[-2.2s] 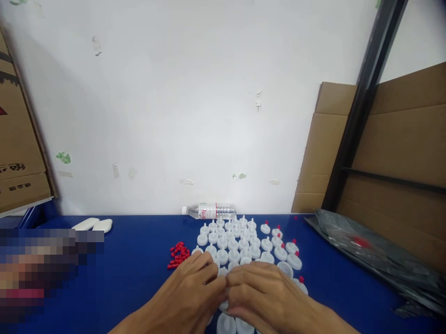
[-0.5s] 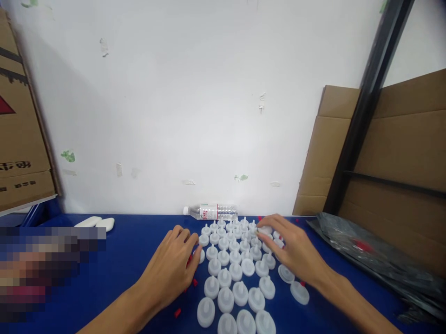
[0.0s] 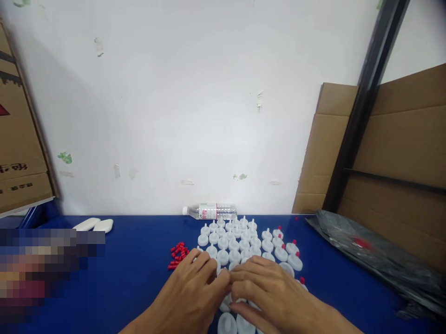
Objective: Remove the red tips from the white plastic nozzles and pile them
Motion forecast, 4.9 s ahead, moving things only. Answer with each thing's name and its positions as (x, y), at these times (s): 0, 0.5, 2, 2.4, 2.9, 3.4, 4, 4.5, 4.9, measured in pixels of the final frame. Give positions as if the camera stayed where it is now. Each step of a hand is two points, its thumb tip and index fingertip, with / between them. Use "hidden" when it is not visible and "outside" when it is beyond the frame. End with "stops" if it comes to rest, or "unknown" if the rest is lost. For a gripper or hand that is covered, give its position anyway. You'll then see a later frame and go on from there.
white plastic nozzle: (257, 239) (250, 249) (290, 237) stops
white plastic nozzle: (277, 233) hidden (244, 263) (237, 292) (268, 251) (283, 231) stops
white plastic nozzle: (277, 242) (277, 242) (277, 242) (277, 242) (277, 242) (277, 242) (267, 233) (237, 290) (239, 292)
small red tip: (279, 227) (279, 227) (235, 256) hidden hidden hidden hidden hidden hidden
small red tip: (279, 236) (279, 236) (279, 236) (279, 236) (279, 236) (271, 235) (262, 234) (226, 301) hidden
left hand: (215, 286)/(221, 292) (208, 268)/(206, 289) (212, 268)/(216, 264) (217, 283)/(216, 305) (191, 239)/(187, 251) (186, 244)/(183, 255) (198, 244)/(194, 257) (230, 301)/(227, 303) (218, 298)/(219, 312)
right hand: (233, 303)/(232, 305) (258, 254)/(247, 258) (247, 277)/(236, 270) (236, 299)/(227, 302) (279, 220)/(274, 219) (280, 226)/(280, 229) (265, 233)/(259, 235) (239, 303)/(224, 289) (234, 312)/(225, 277)

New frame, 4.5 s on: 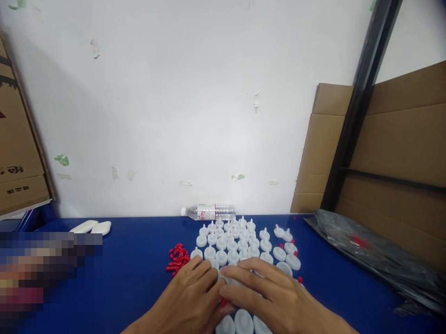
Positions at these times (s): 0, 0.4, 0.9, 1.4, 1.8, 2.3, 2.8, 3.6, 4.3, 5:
white plastic nozzle: (233, 289) (236, 292) (267, 241) (286, 211) (275, 240) stops
white plastic nozzle: (284, 269) (284, 269) (284, 269) (284, 269) (284, 269) (284, 271) (287, 267) (280, 268) (275, 275) (276, 272)
left hand: (228, 301)/(225, 304) (215, 298)/(217, 312) (223, 281)/(226, 289) (201, 250)/(195, 268) (192, 251)/(194, 260) (189, 247)/(195, 252) (191, 245)/(185, 262) (192, 245)/(185, 262) (192, 245)/(185, 261) (187, 249)/(185, 260)
right hand: (236, 303)/(221, 289) (231, 312)/(222, 277) (238, 284)/(224, 272) (280, 210)/(279, 208) (274, 231)/(275, 233) (284, 266)/(285, 262) (289, 268)/(285, 262) (293, 281)/(284, 273) (291, 293)/(282, 289) (296, 295)/(292, 287)

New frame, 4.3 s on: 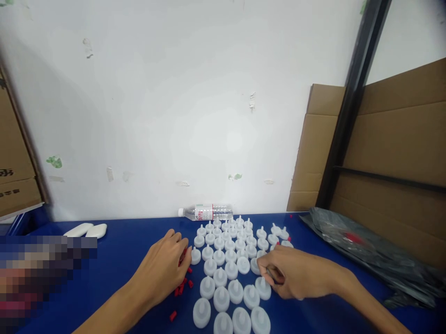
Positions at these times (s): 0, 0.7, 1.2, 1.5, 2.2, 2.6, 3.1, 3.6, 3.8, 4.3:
white plastic nozzle: (291, 286) (289, 284) (242, 281) (237, 292) (238, 291) (258, 256) (275, 225) (281, 266) (282, 286) (282, 286)
small red tip: hidden (290, 274) (232, 280) (225, 291) hidden hidden hidden hidden hidden hidden
left hand: (189, 246)/(182, 262) (185, 249)/(182, 261) (219, 287)/(217, 278) (224, 289)/(224, 294) (214, 289)/(212, 312) (216, 281)/(214, 305) (195, 245)/(187, 272) (193, 252)/(197, 262) (192, 252)/(198, 257) (185, 256)/(198, 249)
right hand: (287, 290)/(278, 286) (291, 291)/(288, 284) (241, 278)/(232, 271) (235, 293)/(227, 285) (230, 300)/(226, 283) (233, 290)/(225, 278) (275, 229)/(267, 224) (270, 262)/(276, 260) (279, 285)/(279, 277) (280, 247)/(279, 246)

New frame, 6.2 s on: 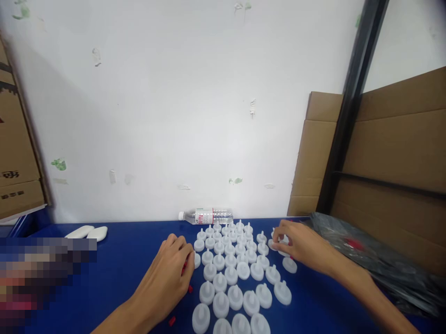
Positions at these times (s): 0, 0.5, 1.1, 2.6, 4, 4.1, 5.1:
white plastic nozzle: (282, 246) (272, 259) stops
white plastic nozzle: hidden hidden hidden hidden (317, 276) (308, 264) (261, 288)
white plastic nozzle: (289, 265) (288, 263) (255, 246) (290, 259) (289, 267) stops
small red tip: (292, 256) (292, 256) (243, 243) hidden hidden hidden hidden
small red tip: hidden hidden hidden hidden (308, 278) (308, 275) (248, 277)
left hand: (193, 252)/(192, 269) (183, 257)/(192, 250) (210, 272)/(217, 264) (187, 245)/(192, 250) (200, 267)/(205, 277) (200, 268)/(204, 277) (239, 326)/(231, 288)
right hand: (273, 243)/(278, 248) (296, 271)/(286, 261) (254, 254)/(248, 241) (285, 250)/(288, 254) (275, 235)/(278, 242) (289, 241)/(291, 245) (244, 302)/(238, 279)

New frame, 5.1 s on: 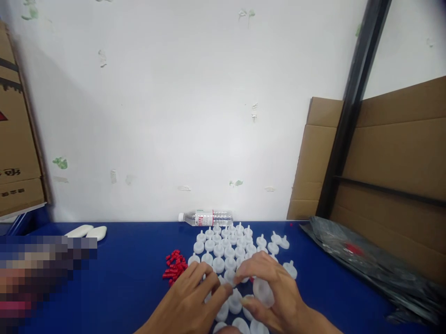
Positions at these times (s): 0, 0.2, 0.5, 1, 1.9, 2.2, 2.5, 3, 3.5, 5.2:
white plastic nozzle: (263, 291) (262, 303) (252, 313) hidden hidden (283, 232) (290, 249) (284, 259) stops
small red tip: (252, 279) (252, 295) (253, 316) (232, 321) hidden hidden hidden hidden hidden hidden
left hand: (239, 330)/(232, 291) (243, 332)/(238, 294) outside/(234, 328) (233, 313)/(223, 331) (189, 233)/(173, 256) (181, 240)/(177, 256) (184, 243)/(175, 261) (183, 245)/(173, 259) (164, 231)/(161, 241) (162, 241)/(160, 233)
right hand: (246, 305)/(239, 282) outside/(246, 308) (269, 327)/outside (236, 331)/(234, 328) (273, 226)/(267, 220) (275, 227)/(277, 229) (284, 240)/(287, 242) (278, 227)/(285, 238) (274, 224)/(264, 226) (272, 228)/(271, 234)

